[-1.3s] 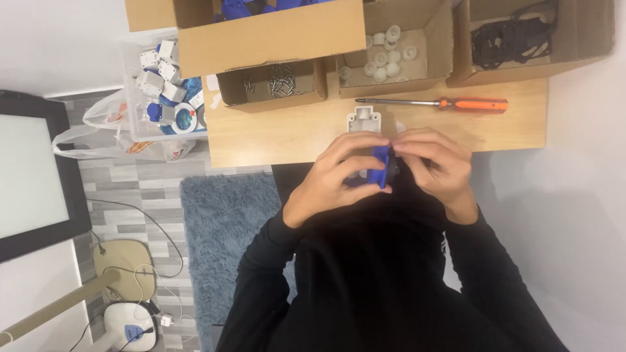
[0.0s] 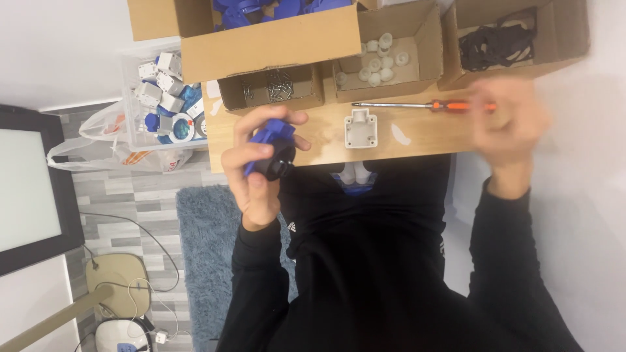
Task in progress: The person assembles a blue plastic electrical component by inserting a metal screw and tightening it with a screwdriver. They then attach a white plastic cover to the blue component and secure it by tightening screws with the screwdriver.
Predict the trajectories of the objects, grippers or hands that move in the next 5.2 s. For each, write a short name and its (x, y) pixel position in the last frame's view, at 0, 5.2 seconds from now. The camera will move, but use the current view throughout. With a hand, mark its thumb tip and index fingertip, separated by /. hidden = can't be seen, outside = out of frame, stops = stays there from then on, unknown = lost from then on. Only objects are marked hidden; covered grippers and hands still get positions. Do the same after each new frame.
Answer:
blue socket with hinged lid and black back: (273, 150) outside
orange-handled screwdriver: (426, 106) outside
left hand: (255, 173)/(270, 154) outside
right hand: (484, 88)/(476, 94) outside

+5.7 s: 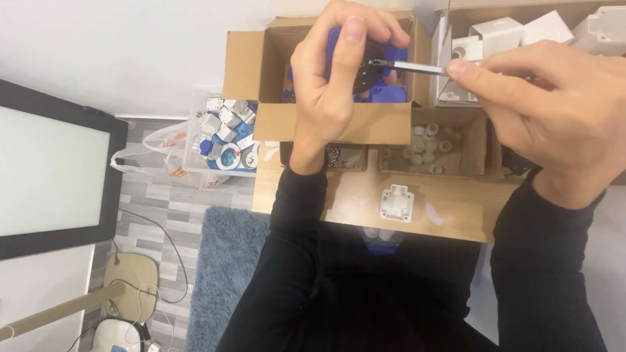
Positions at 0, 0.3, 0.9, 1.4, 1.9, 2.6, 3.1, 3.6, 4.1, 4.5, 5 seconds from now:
blue socket with hinged lid and black back: (358, 61) (368, 58) (346, 79) (342, 75) (353, 67) (356, 67) (358, 67) (356, 80) (343, 76) (345, 67) (349, 56)
orange-handled screwdriver: (494, 76) (500, 68) (493, 91) (489, 94) (494, 88) (499, 87) (500, 82) (482, 101) (470, 101) (473, 98) (473, 94)
left hand: (356, 25)/(384, 43) (361, 17)/(386, 41) (336, 47)/(368, 56) (322, 40)/(360, 48) (333, 27)/(373, 43) (336, 27)/(372, 43) (339, 25)/(374, 43) (336, 40)/(374, 54) (316, 48)/(355, 55) (318, 33)/(356, 45) (322, 16)/(364, 33)
right hand: (476, 51)/(457, 66) (516, 38)/(458, 64) (475, 59)/(439, 83) (464, 62)/(430, 83) (452, 60)/(427, 77) (456, 60)/(430, 76) (480, 47)/(434, 73) (444, 81)/(422, 89) (431, 87)/(412, 88) (448, 71)/(414, 86) (464, 67)/(407, 78)

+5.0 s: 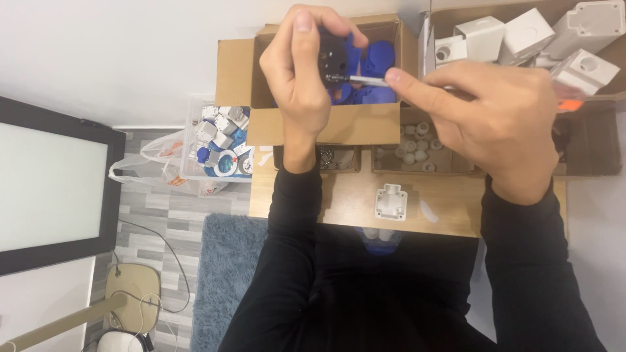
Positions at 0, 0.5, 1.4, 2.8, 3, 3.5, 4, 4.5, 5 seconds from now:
blue socket with hinged lid and black back: (331, 57) (325, 101) (283, 79) (304, 70) (295, 64) (295, 59) (279, 63) (275, 68) (393, 59)
orange-handled screwdriver: (456, 89) (441, 122) (531, 109) (532, 78) (533, 77) (529, 76) (526, 75) (525, 75) (491, 107)
left hand: (301, 19)/(344, 34) (303, 83)/(348, 88) (281, 120)/(280, 50) (294, 104)/(292, 23) (278, 102)/(281, 22) (278, 91)/(262, 12) (242, 77)/(256, 14) (238, 80)/(263, 24) (372, 56)/(405, 11)
right hand: (445, 63)/(391, 76) (417, 118)/(387, 120) (461, 113)/(450, 91) (480, 64)/(480, 50) (477, 61)/(477, 49) (474, 58)/(477, 48) (471, 56)/(476, 49) (470, 55)/(476, 49) (416, 125)/(453, 45)

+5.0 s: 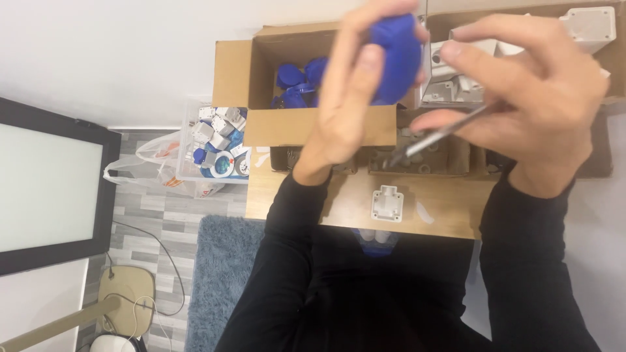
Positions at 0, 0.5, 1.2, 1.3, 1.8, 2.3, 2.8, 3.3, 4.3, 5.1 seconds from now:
blue socket with hinged lid and black back: (393, 59) (433, 87) (404, 88) (406, 85) (412, 77) (389, 70) (355, 78) (350, 73) (342, 17) outside
orange-handled screwdriver: (489, 108) (495, 115) (486, 111) (478, 108) (470, 111) (551, 103) (612, 98) (588, 97) (578, 123) (607, 116)
left hand: (372, 56)/(405, 12) (415, 57)/(448, 12) (373, 54)/(440, 38) (390, 53)/(439, 24) (409, 69)/outside (413, 106)/(386, 21) (375, 132)/(319, 53) (368, 106)/(333, 31) outside outside
right hand: (415, 125)/(452, 46) (414, 121)/(442, 58) (460, 109)/(439, 51) (418, 127)/(431, 47) (388, 101)/(429, 42) (473, 63)/(546, 11) (554, 31)/(579, 60) (517, 45)/(566, 7) (512, 68)/(549, 43) (533, 69)/(566, 41)

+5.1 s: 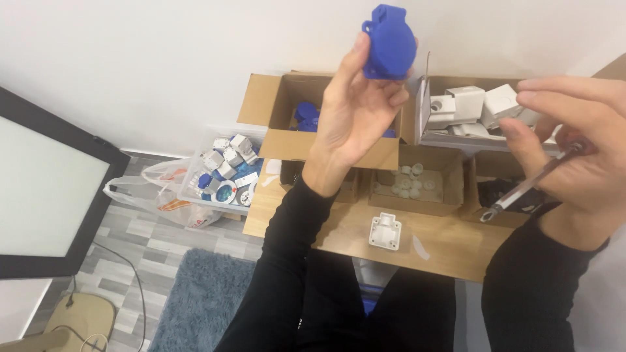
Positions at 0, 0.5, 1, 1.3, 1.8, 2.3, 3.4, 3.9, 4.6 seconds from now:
blue socket with hinged lid and black back: (388, 44) (384, 59) (376, 43) (359, 51) (339, 55) (317, 74) hidden hidden hidden
orange-handled screwdriver: (565, 156) (559, 155) (518, 158) (494, 163) (467, 178) (393, 220) (542, 168) (570, 152) (534, 163)
white square plastic cover: (384, 232) (384, 232) (384, 232) (384, 232) (384, 232) (385, 234) (475, 134) (488, 103) (462, 106)
left hand: (365, 46)/(394, 36) (380, 55)/(396, 19) (345, 36)/(384, 23) (333, 28)/(370, 25) (311, 39)/(326, 23) (300, 45)/(323, 52) (457, 146)/(489, 102) (473, 160)/(478, 62) (450, 133)/(451, 70)
right hand: (506, 118)/(528, 99) (497, 116)/(521, 98) (452, 140)/(467, 128) (440, 153)/(452, 136) (435, 181)/(428, 176) (392, 218)/(382, 227) (497, 113)/(493, 118) (536, 130)/(521, 89) (460, 154)/(494, 104)

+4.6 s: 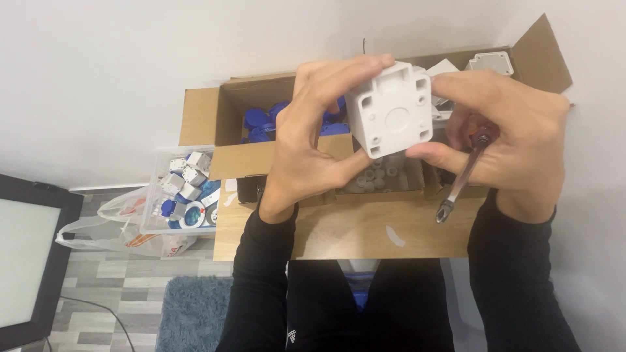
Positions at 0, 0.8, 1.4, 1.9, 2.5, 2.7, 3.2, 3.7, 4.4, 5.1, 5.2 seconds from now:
orange-handled screwdriver: (479, 147) (473, 155) (473, 157) (457, 242) (448, 216) stops
white square plastic cover: (391, 110) (387, 120) (393, 132) (353, 233) (361, 236) stops
small white strip: (395, 236) (395, 236) (395, 236) (395, 236) (395, 236) (395, 236) (407, 257) (395, 239) hidden hidden hidden
left hand: (391, 134)/(375, 70) (393, 151)/(378, 79) (393, 167)/(380, 91) (359, 259)/(347, 205) (368, 259)/(356, 216) (369, 258)/(357, 217) (371, 260)/(358, 217) (388, 268)/(364, 218) (386, 260)/(366, 219) stops
right hand: (406, 151)/(429, 94) (402, 159)/(426, 103) (412, 190)/(424, 116) (432, 241)/(421, 236) (430, 209)/(419, 210) (418, 221)/(416, 215) (415, 254)/(414, 259) (402, 232)/(401, 232) (380, 234)/(374, 237) (385, 229)/(377, 236) (386, 230)/(378, 236)

